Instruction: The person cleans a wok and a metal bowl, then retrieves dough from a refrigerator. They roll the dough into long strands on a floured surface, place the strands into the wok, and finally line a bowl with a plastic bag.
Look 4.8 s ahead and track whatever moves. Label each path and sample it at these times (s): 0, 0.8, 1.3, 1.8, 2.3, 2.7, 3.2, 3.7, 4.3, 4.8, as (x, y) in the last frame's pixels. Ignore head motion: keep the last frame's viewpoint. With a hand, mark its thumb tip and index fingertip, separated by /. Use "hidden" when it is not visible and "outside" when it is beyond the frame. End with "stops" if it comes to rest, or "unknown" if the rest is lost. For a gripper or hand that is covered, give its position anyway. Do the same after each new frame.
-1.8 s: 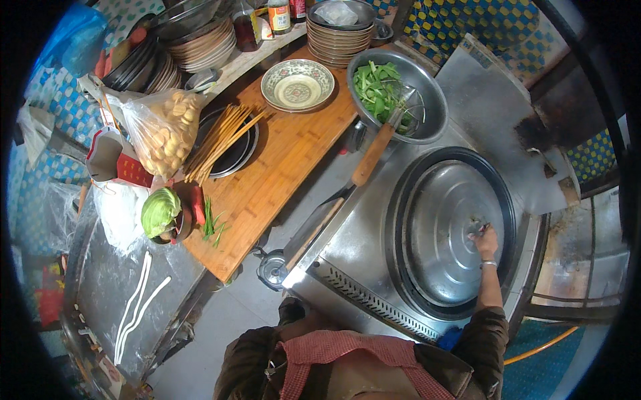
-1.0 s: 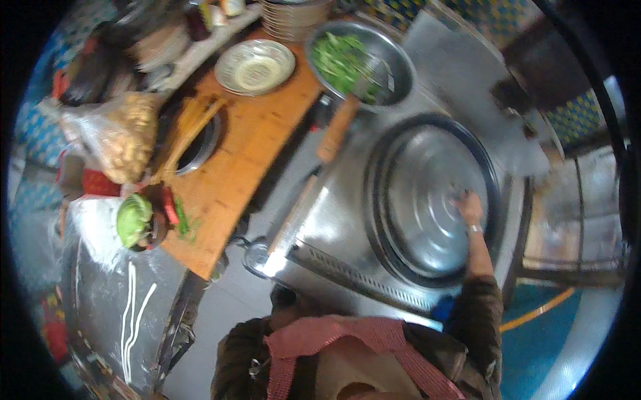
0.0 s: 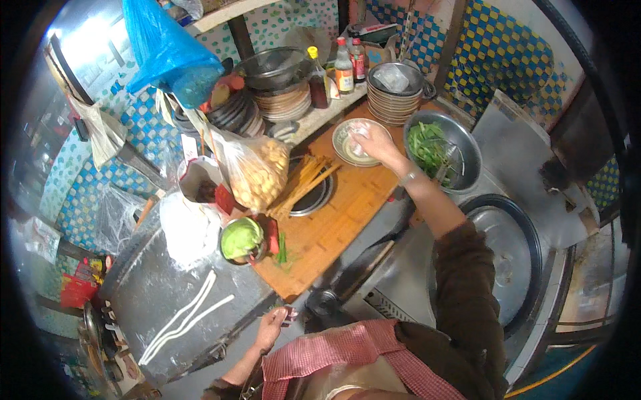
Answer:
metal mesh strainer basin: (272, 69) (270, 64) (266, 68) (294, 35) (297, 35) (294, 33) (285, 37) (273, 64) (276, 73) (276, 73)
patterned ceramic bowl: hidden hidden hidden (270, 80) (267, 86) (278, 80) (309, 108) (310, 152) (291, 141) (224, 254)
metal spoon: hidden hidden hidden hidden hidden hidden (312, 122) (311, 171) (303, 165) hidden
left hand: (282, 311)/(291, 314) (247, 310)/(248, 305) (283, 232)/(282, 212) (291, 101)/(288, 90) (274, 104)/(276, 98) (271, 98)/(276, 85) (305, 142)/(313, 129) (302, 198)/(315, 181) (306, 192)/(321, 168) (261, 288)/(263, 277)
right hand: (350, 134)/(350, 127) (296, 63)/(303, 65) (297, 67)/(303, 67) (327, 40)/(337, 38) (328, 45)/(335, 44) (318, 44)/(329, 43) (308, 43)/(325, 41) (292, 62)/(302, 66) (311, 168)/(319, 169) (325, 54)/(335, 48)

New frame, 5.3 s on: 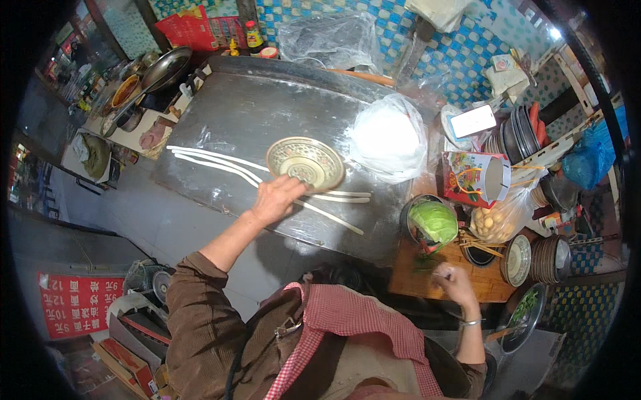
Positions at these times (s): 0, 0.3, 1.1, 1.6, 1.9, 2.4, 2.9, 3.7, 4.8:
patterned ceramic bowl: (304, 164) (247, 146) (217, 109) stops
clear printed plastic bag: hidden hidden outside outside outside outside outside (214, 67) (284, 115)
left hand: (291, 198)/(305, 190) (244, 170)/(250, 164) (210, 150)/(215, 137) (171, 158)/(174, 149) (174, 116)/(177, 107) (193, 41)/(198, 33) outside (210, 112)/(220, 91) (226, 160)/(232, 151)
right hand: (435, 278)/(438, 282) (388, 257)/(389, 264) outside outside outside outside outside (230, 38)/(232, 35) (274, 137)/(282, 125)

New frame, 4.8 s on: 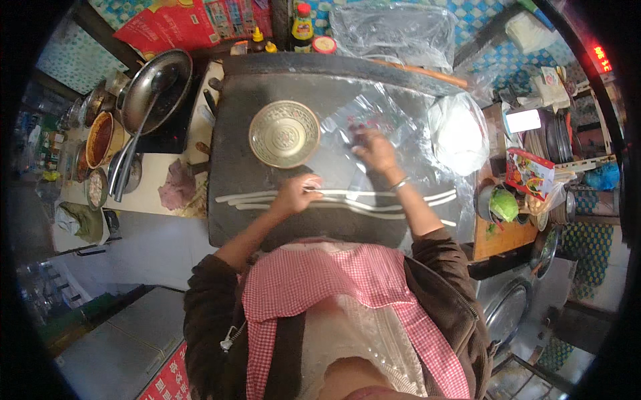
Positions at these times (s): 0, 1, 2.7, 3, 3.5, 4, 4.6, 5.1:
clear printed plastic bag: (369, 128) (329, 134) (286, 184) (291, 183) (269, 99) (294, 152) (288, 144) (285, 133)
left hand: (317, 196)/(317, 181) (340, 145)/(343, 135) (288, 154)/(298, 148) (288, 181)/(287, 190) (238, 116)/(238, 73) (269, 168)/(263, 124) (269, 165)/(256, 126) (264, 151)/(254, 117)
right hand: (355, 151)/(359, 135) (333, 126)/(328, 101) (309, 128)/(310, 134) (293, 152)/(301, 152) (306, 104)/(322, 103) (324, 171)/(335, 163) (318, 143)/(332, 142) (313, 122)/(319, 113)

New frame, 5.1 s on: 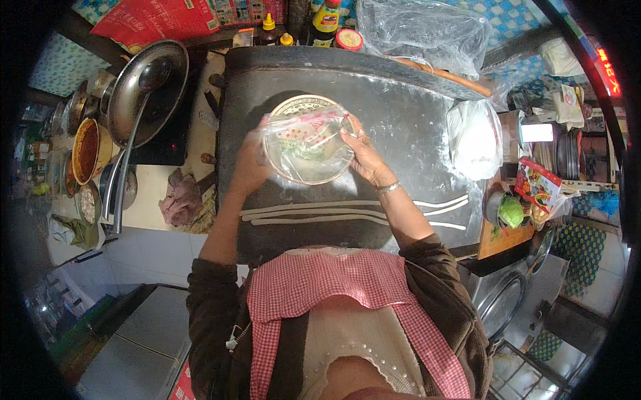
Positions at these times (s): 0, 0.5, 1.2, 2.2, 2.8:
patterned ceramic bowl: (307, 139) (299, 165) (297, 127) (298, 142) (298, 142)
clear printed plastic bag: (307, 143) (299, 160) (294, 124) (296, 141) (297, 133)
left hand: (283, 161)/(268, 122) (286, 132)/(297, 130) (259, 141)/(272, 133) (316, 168)/(294, 124) (320, 162)/(307, 131)
right hand: (339, 130)/(341, 116) (336, 134)/(327, 117) (303, 150)/(292, 138) (309, 127)/(303, 120) (351, 2)/outside

